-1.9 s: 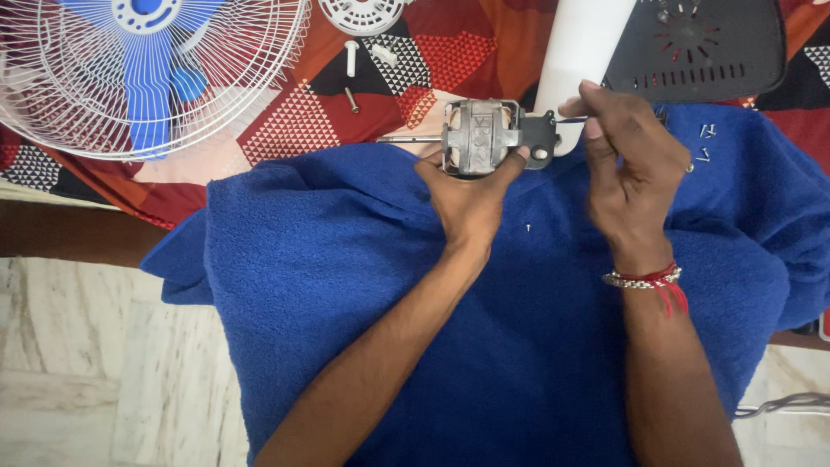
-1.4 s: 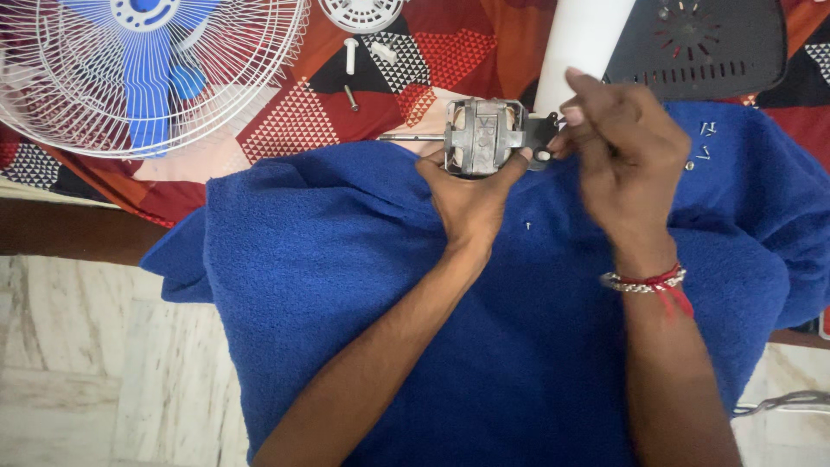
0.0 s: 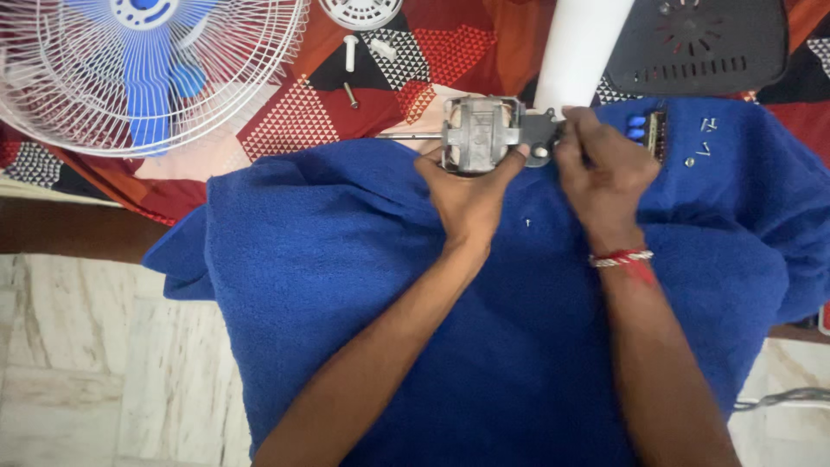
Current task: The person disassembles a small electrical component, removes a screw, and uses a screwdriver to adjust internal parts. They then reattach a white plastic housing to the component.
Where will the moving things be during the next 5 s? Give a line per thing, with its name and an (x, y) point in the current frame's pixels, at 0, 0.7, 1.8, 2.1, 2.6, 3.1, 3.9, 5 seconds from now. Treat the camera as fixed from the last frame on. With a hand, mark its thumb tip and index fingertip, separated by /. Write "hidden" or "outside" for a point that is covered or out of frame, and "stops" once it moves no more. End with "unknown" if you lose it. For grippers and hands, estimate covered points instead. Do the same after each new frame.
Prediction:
small blue screwdriver: hidden (560, 116) (564, 124) (565, 126) (564, 134) hidden hidden hidden
right hand: (572, 110)/(574, 96) (587, 110)/(585, 106) (573, 111)/(571, 105) (593, 101)/(602, 90) (578, 141)/(580, 141) (554, 149)/(576, 151) (553, 140)/(582, 125) (557, 138)/(564, 127)

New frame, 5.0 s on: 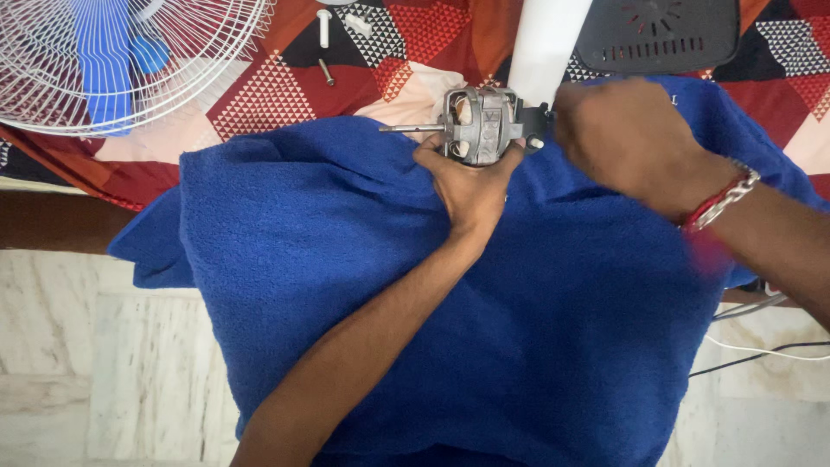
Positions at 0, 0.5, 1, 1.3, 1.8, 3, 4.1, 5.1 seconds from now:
small blue screwdriver: hidden hidden (558, 115) hidden hidden (578, 118) hidden hidden
right hand: (562, 123)/(567, 113) (557, 139)/(573, 129) (558, 121)/(575, 109) (579, 139)/(571, 126) (567, 143)/(580, 118) (574, 125)/(585, 107) (587, 141)/(570, 115) (562, 132)/(582, 118)

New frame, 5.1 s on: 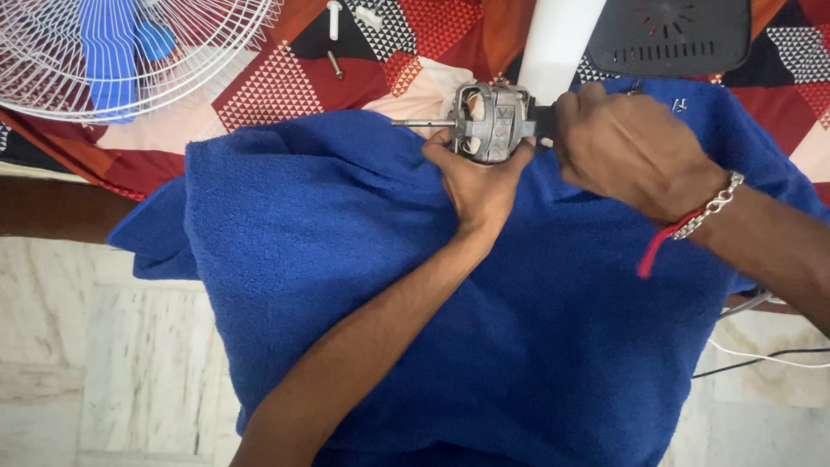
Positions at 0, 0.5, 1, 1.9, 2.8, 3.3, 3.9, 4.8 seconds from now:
right hand: (571, 133)/(591, 120) (573, 111)/(591, 115) (583, 136)/(594, 124) (568, 119)/(586, 116) (581, 112)/(580, 133) (587, 137)/(595, 125) (606, 137)/(601, 117) (597, 134)/(598, 113)

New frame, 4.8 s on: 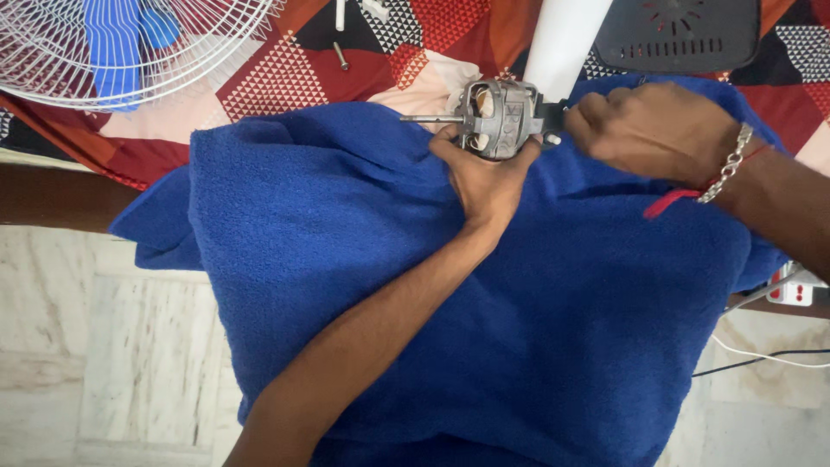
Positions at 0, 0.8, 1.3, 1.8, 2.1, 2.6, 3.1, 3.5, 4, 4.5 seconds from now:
right hand: (598, 133)/(599, 112) (569, 130)/(596, 111) (570, 133)/(601, 131) (570, 122)/(596, 136) (585, 120)/(582, 145) (572, 114)/(605, 100) (601, 131)/(600, 112) (580, 133)/(592, 124) (573, 128)/(590, 120) (582, 150)/(591, 123)

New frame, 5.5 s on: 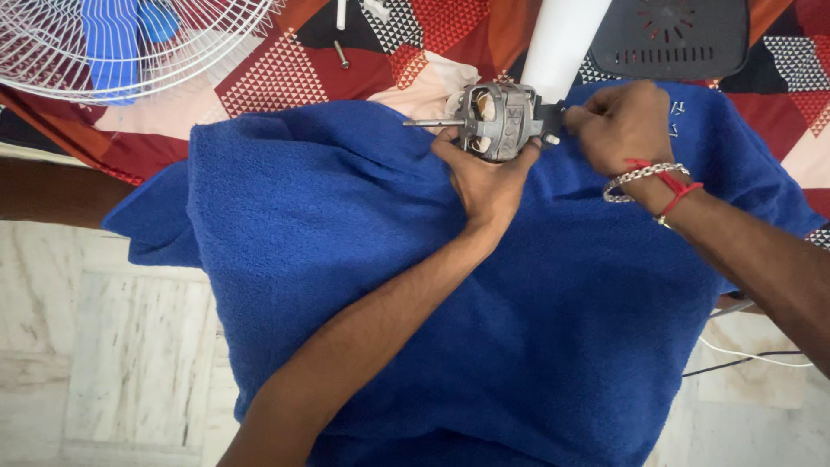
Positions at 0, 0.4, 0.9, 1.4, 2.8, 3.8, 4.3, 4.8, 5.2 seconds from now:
metal fan motor with black gearbox and white bracket: (501, 122) (497, 125) (489, 123) (472, 113) (474, 114) (468, 116) (477, 115) (489, 109) (487, 103)
small blue screwdriver: hidden hidden (580, 151) hidden hidden hidden (612, 165) stops
left hand: (534, 139)/(461, 126) (532, 140)/(460, 128) (529, 134)/(458, 125) (505, 122)/(479, 110) (496, 136)/(458, 124) (509, 124)/(474, 112) (494, 147)/(485, 154) (475, 87)/(477, 107) (496, 84)/(484, 92)
right hand: (573, 112)/(583, 117) (569, 112)/(571, 132) (588, 156)/(586, 143) (555, 114)/(565, 91) (517, 155)/(532, 88) (532, 146)/(543, 91) (507, 151)/(535, 85) (530, 150)/(541, 114) (520, 152)/(524, 149)

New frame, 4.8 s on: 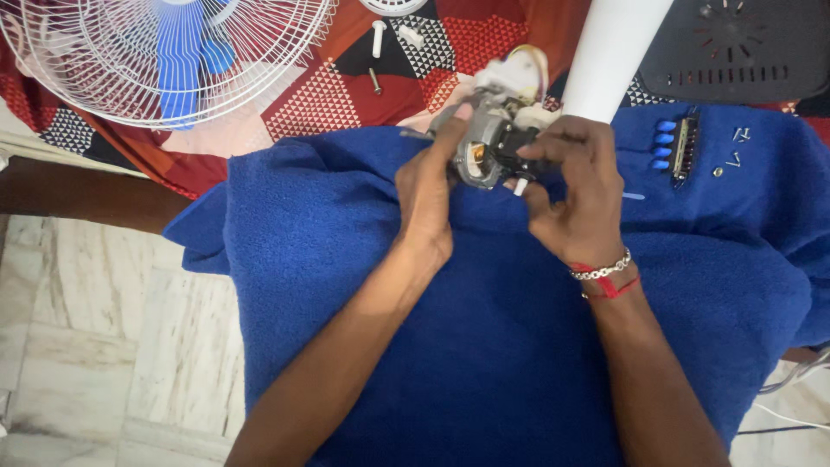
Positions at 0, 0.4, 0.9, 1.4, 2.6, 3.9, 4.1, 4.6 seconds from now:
left hand: (459, 119)/(475, 135) (484, 114)/(489, 118) (495, 119)/(443, 102) (503, 133)/(443, 105) (485, 155)/(479, 69) (499, 144)/(472, 95) (483, 131)/(468, 93) (491, 136)/(482, 83)
right hand: (529, 183)/(532, 147) (523, 184)/(523, 181) (525, 199)/(508, 188) (544, 229)/(556, 216) (533, 163)/(532, 148) (546, 170)/(530, 160) (545, 172)/(519, 154) (485, 218)/(494, 181)

